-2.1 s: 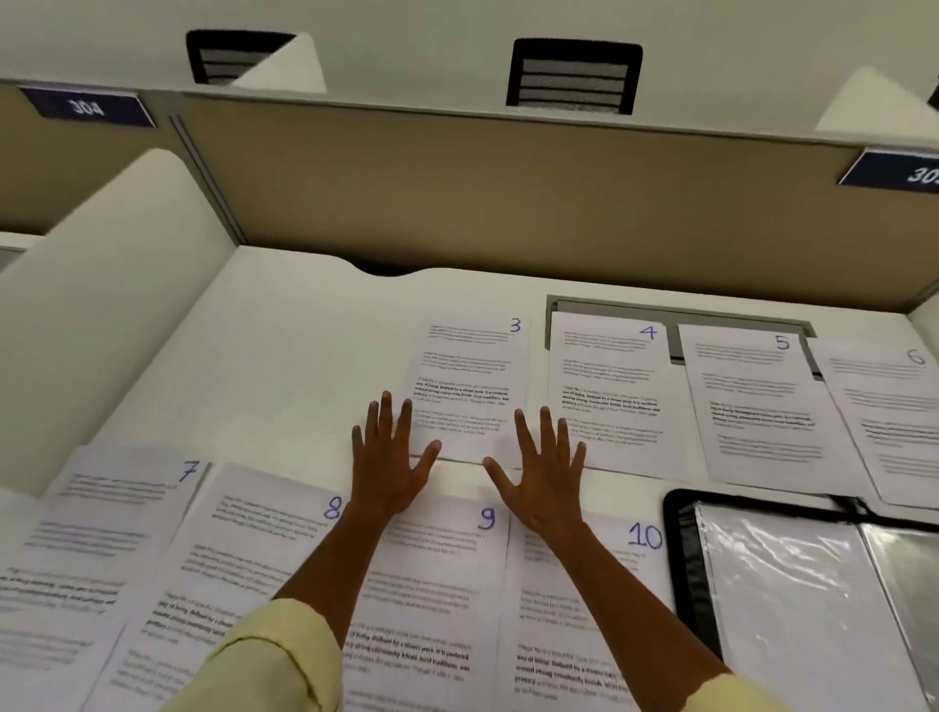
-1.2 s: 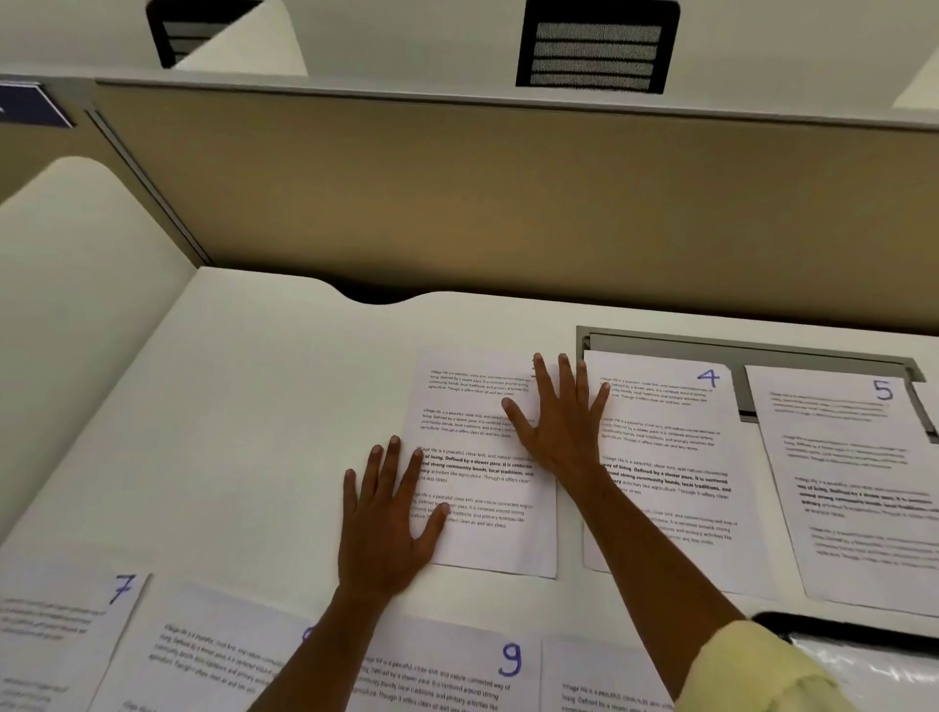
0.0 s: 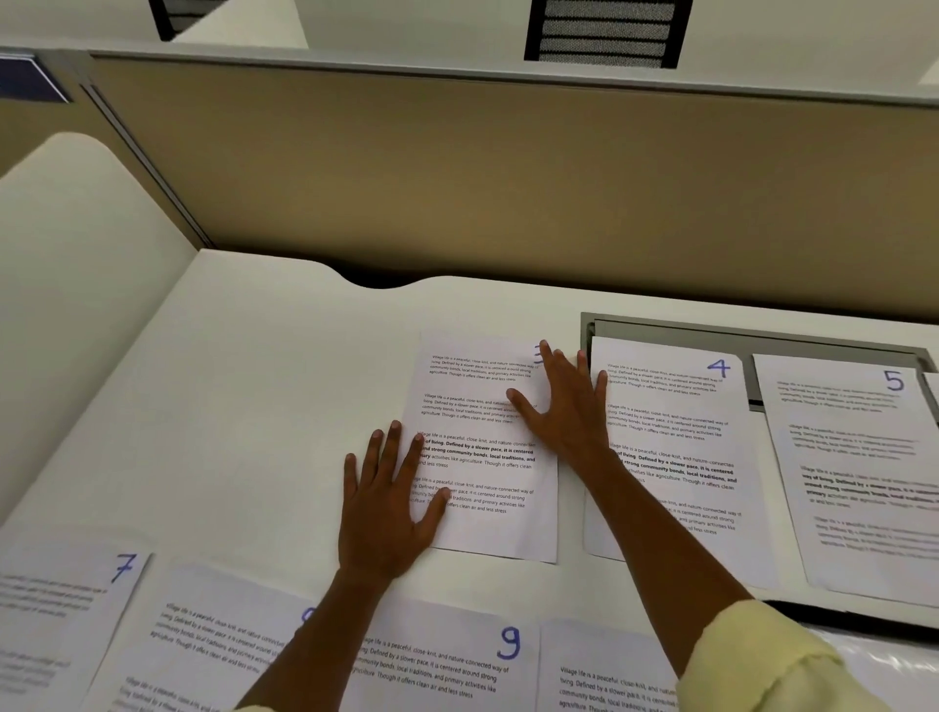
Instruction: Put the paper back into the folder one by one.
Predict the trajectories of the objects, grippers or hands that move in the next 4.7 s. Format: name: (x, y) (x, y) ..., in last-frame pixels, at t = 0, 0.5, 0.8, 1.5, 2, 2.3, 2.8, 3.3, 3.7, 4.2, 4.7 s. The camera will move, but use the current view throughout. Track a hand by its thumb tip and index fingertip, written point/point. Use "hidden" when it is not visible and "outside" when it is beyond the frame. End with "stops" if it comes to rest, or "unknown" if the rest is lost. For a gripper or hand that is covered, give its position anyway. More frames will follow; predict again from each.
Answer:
printed paper sheet numbered 3: (481, 443) (478, 440) (480, 441) (471, 438) (481, 442) (488, 446) (525, 458) (577, 646) outside outside outside
left hand: (441, 491)/(416, 437) (441, 491)/(415, 436) (442, 492)/(415, 438) (441, 492)/(415, 438) (441, 492)/(415, 438) (439, 495)/(416, 438) (456, 477)/(449, 465) (490, 664)/(491, 650) outside outside outside
right hand: (512, 390)/(546, 343) (508, 385)/(540, 340) (508, 371)/(552, 339) (519, 379)/(534, 382) (505, 400)/(542, 397) (534, 426)/(546, 423) (592, 439)/(611, 461) (654, 623)/(669, 628) outside outside outside

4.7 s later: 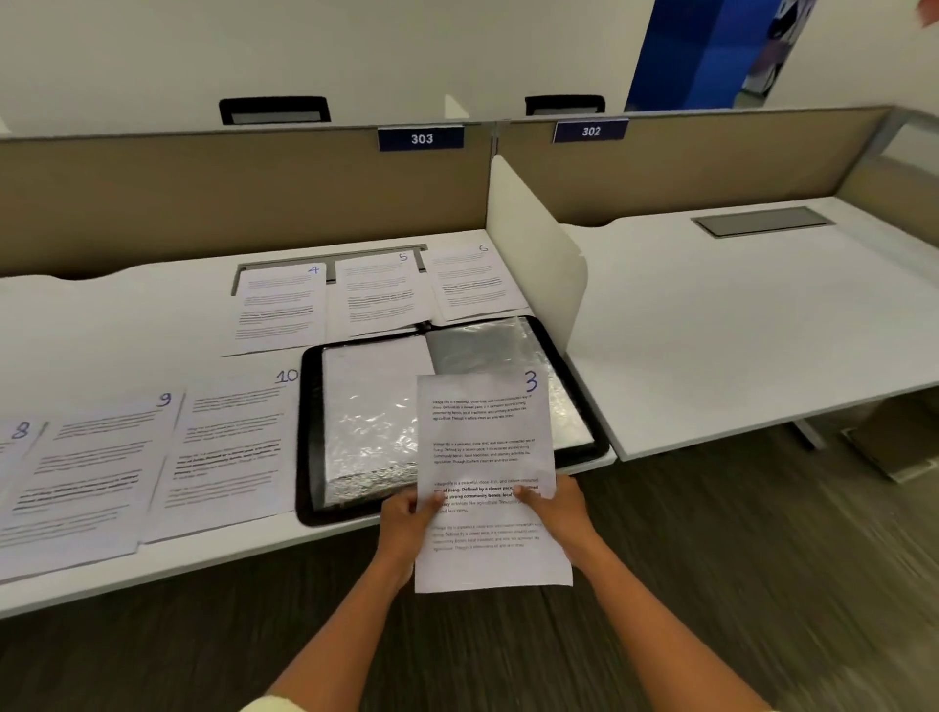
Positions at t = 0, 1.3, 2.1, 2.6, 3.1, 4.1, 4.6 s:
printed paper sheet numbered 3: (487, 477) (570, 559) (567, 558) (540, 549) (522, 530) (541, 520) (547, 518)
clear plastic folder sleeve: (506, 360) (503, 380) stops
left hand: (445, 496)/(445, 499) (492, 448)/(489, 459) (489, 440)/(490, 447) (494, 445)/(491, 449) (485, 451)/(488, 452) (523, 446)/(513, 433) (509, 450)/(507, 440)
right hand: (514, 488)/(515, 478) (591, 578)/(596, 568) (586, 574)/(593, 566) (568, 555)/(572, 545) (556, 510)/(558, 482) (574, 446)/(572, 462) (571, 452)/(575, 463)

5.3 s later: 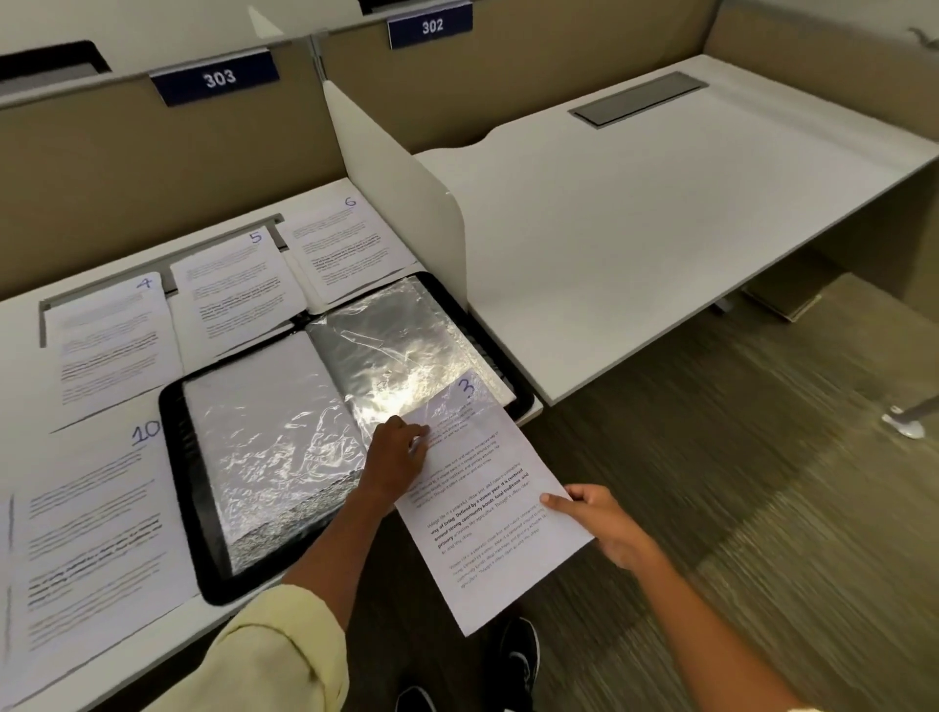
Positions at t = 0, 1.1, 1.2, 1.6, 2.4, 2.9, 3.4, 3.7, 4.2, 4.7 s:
printed paper sheet numbered 3: (478, 499) (467, 458) (456, 445) (456, 446) (428, 407) (408, 375) (398, 360) (396, 362) (401, 361) (389, 367)
clear plastic folder sleeve: (406, 354) (402, 354) (400, 353) (403, 352) (409, 360) (411, 362) (411, 365) (410, 365) (410, 366) (397, 371)
left hand: (423, 438)/(424, 430) (410, 449)/(418, 437) (411, 447)/(419, 436) (417, 451)/(419, 441) (415, 442)/(414, 443) (412, 442)/(415, 438) (416, 441)/(418, 437) (414, 445)/(418, 442) (418, 446)/(423, 442) (408, 416)/(412, 426)
right hand: (541, 501)/(543, 502) (511, 531)/(511, 522) (498, 516)/(499, 506) (490, 522)/(492, 509) (464, 467)/(465, 459) (437, 433)/(438, 427) (427, 411)/(431, 421) (438, 403)/(440, 418) (482, 397)/(491, 390) (444, 375)/(453, 354)

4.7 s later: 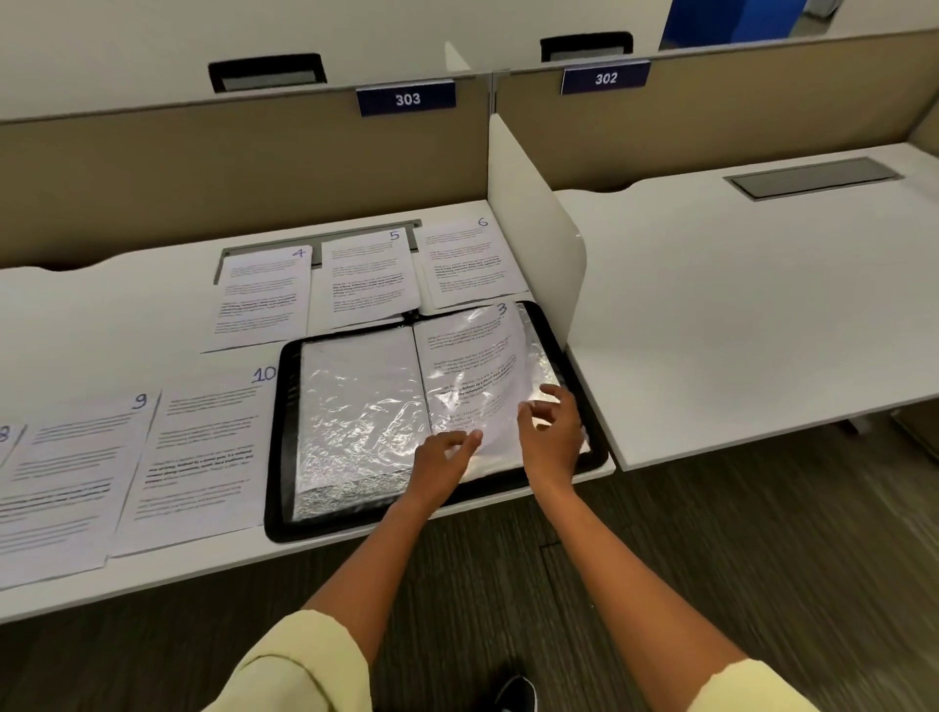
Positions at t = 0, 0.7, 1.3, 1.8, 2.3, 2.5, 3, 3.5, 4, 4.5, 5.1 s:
printed paper sheet numbered 3: (474, 382) (369, 371) (369, 402) stops
printed paper sheet numbered 4: (261, 297) (261, 297) (261, 297) (261, 297) (261, 297) (261, 297) (261, 297) (261, 297) (256, 294) (234, 287) (256, 371)
clear plastic folder sleeve: (480, 388) (370, 380) (373, 412) (365, 408) stops
left hand: (481, 433)/(481, 444) (316, 436)/(322, 444) (275, 515)/(268, 500) (230, 471)/(215, 442) (201, 394)/(187, 367) (202, 360)/(194, 340) (233, 327)/(216, 305) (236, 328)/(220, 307) (223, 317)/(214, 304) (183, 301)/(169, 301) (194, 393)/(198, 398)
right hand: (526, 405)/(541, 388) (306, 456)/(324, 432) (341, 506)/(369, 487) (278, 459)/(318, 418) (225, 381)/(266, 342) (228, 350)/(269, 319) (255, 306)/(290, 286) (267, 273)/(294, 263) (272, 280)/(291, 283) (251, 276)/(259, 274) (289, 361)/(291, 365)

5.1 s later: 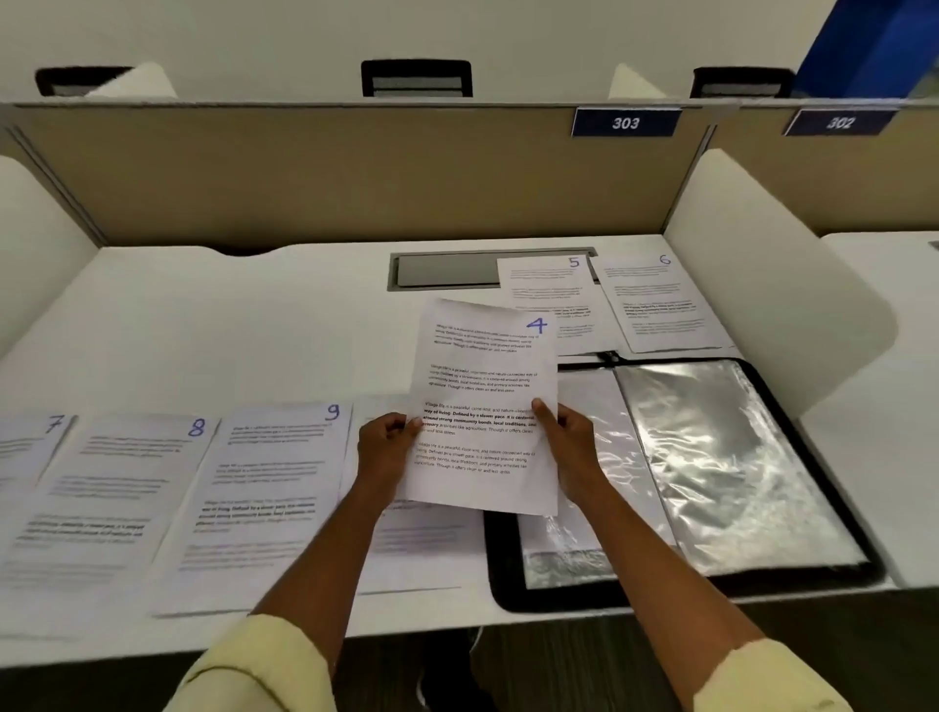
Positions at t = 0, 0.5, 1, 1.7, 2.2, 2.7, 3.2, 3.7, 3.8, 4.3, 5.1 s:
printed paper sheet numbered 4: (483, 407) (564, 493) (736, 560) (840, 596) (891, 637) (905, 709) outside outside outside (814, 703) (889, 700)
clear plastic folder sleeve: (729, 461) (729, 461) (729, 461) (729, 461) (700, 439) (699, 441) (703, 441) (702, 440) (703, 440) (706, 444) (699, 437)
left hand: (420, 422)/(421, 427) (493, 516)/(498, 523) (664, 589)/(658, 584) (738, 591)/(727, 572) (741, 564)/(730, 549) (732, 545)/(728, 557) (728, 542)/(729, 547) (716, 545)/(726, 549) (720, 545)/(726, 549) (732, 549)/(729, 556) (731, 538)/(734, 544)
right hand: (533, 404)/(527, 407) (660, 542)/(638, 541) (795, 651)/(794, 620) (893, 695)/(898, 661) outside outside outside outside outside outside outside

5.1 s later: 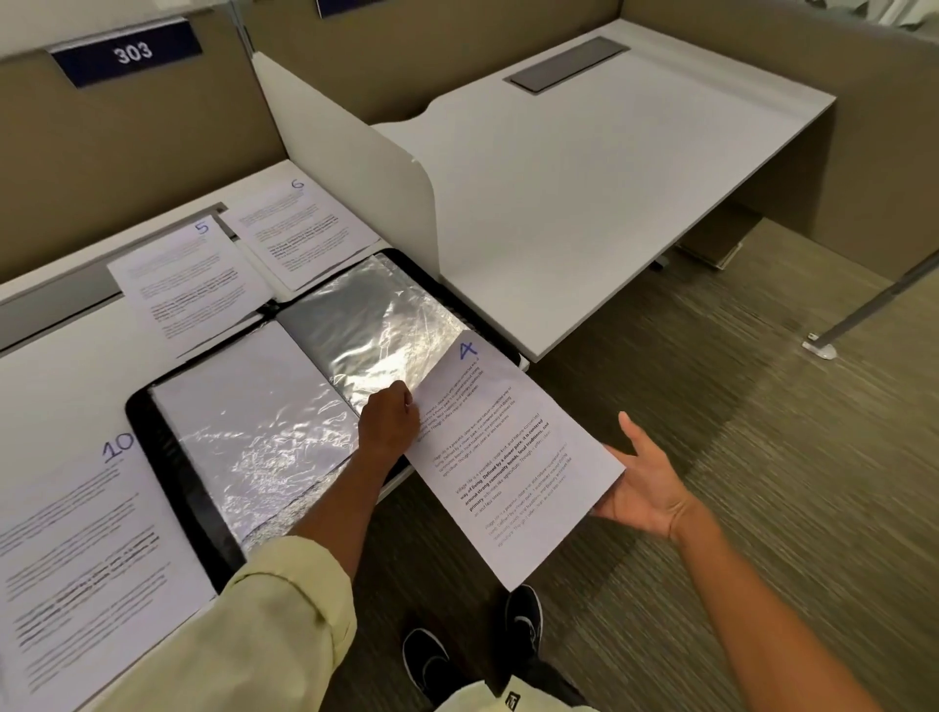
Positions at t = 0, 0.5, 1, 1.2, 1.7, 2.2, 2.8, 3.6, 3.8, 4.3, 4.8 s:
printed paper sheet numbered 4: (502, 452) (498, 454) (484, 473) (487, 469) (492, 452) (483, 450) (482, 451) (487, 452) (481, 444) (456, 417) (436, 395)
left hand: (404, 406)/(407, 409) (406, 399)/(406, 407) (419, 367)/(416, 384) (421, 368)/(417, 380) (426, 417)/(410, 399) (394, 445)/(389, 424) (399, 438)/(389, 414) (402, 441)/(397, 410) (400, 442)/(398, 411) (397, 443)/(393, 409) (390, 445)/(393, 411)
right hand: (620, 415)/(564, 433) (509, 438)/(498, 394) (481, 428)/(464, 377) (475, 405)/(476, 377) (492, 385)/(497, 396) (511, 418)/(522, 406) (551, 444)/(559, 437) (533, 509)/(538, 499) (525, 501)/(529, 493) (495, 464)/(499, 456) (476, 449)/(476, 442)

